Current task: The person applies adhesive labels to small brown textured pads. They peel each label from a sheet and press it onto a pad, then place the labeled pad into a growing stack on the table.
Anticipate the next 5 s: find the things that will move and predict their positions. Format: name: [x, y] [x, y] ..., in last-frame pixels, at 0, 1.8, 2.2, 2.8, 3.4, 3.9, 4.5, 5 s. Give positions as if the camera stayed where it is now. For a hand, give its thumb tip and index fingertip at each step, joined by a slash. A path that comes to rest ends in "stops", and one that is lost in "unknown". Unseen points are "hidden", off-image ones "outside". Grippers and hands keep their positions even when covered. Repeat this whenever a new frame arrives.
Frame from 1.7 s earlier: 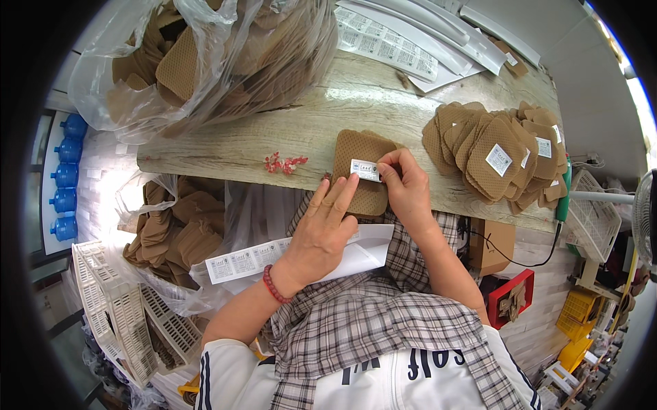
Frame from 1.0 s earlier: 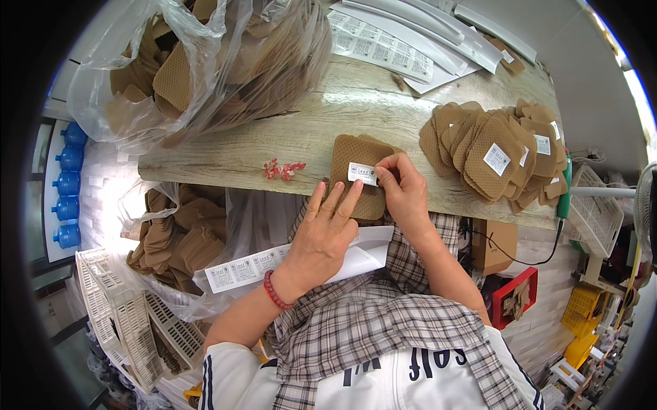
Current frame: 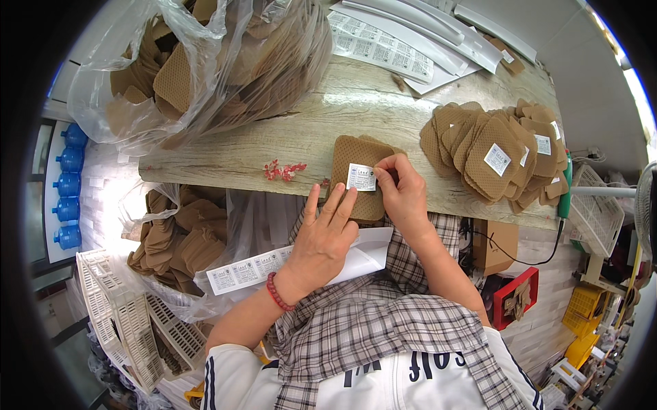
long white label sheet strip: [298, 261] [287, 256] [275, 228] [266, 241] [272, 248] [275, 247] [274, 225] [273, 217]
left hand: [351, 233]/[344, 235] [335, 232]/[325, 234] [333, 215]/[321, 213] [312, 223]/[303, 222] [321, 236]/[316, 232] [323, 235]/[320, 232] [335, 213]/[323, 209] [333, 211]/[324, 205]
right hand: [377, 171]/[381, 170] [380, 170]/[384, 164] [372, 171]/[378, 165] [384, 169]/[387, 163] [384, 167]/[387, 162] [391, 165]/[393, 160] [369, 174]/[374, 169] [365, 173]/[373, 168]

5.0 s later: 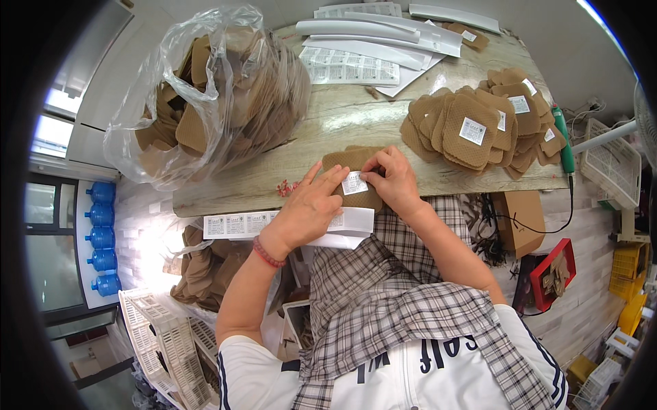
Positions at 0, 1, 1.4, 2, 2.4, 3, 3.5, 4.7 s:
white printed adhesive label: [354, 182] [383, 167] [362, 168] [359, 176] stops
long white label sheet strip: [289, 225] [282, 222] [287, 244] [288, 245] [289, 244] [292, 242] [291, 247] [296, 248]
left hand: [340, 213]/[330, 209] [339, 210]/[333, 210] [339, 229]/[332, 227] [339, 227]/[332, 225] [339, 226]/[335, 224] [345, 225]/[336, 224] [344, 229]/[336, 228] [347, 229]/[340, 228]
right hand: [363, 176]/[368, 171] [402, 168]/[405, 169] [373, 161]/[378, 159] [369, 167]/[373, 163] [368, 166]/[372, 163] [367, 166]/[372, 163] [367, 167]/[372, 165] [371, 156]/[372, 145]

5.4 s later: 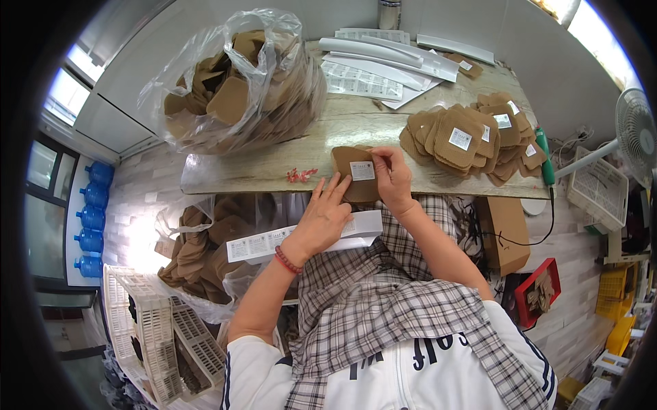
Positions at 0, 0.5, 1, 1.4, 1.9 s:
brown textured pad: [358, 173] [463, 140] stops
white printed adhesive label: [362, 170] [466, 140] stops
long white label sheet strip: [304, 237] [322, 241] [323, 241] [319, 242] [317, 247]
white printed adhesive label: hidden hidden [369, 227] [364, 230] [367, 241]
left hand: [350, 217]/[342, 216] [359, 218]/[352, 219] [353, 224]/[352, 221] [348, 224]/[348, 224] [351, 231]/[350, 231]
right hand: [374, 157]/[375, 153] [480, 123]/[486, 109] [382, 221]/[380, 216] [382, 226]/[379, 220] [379, 250]/[381, 243]

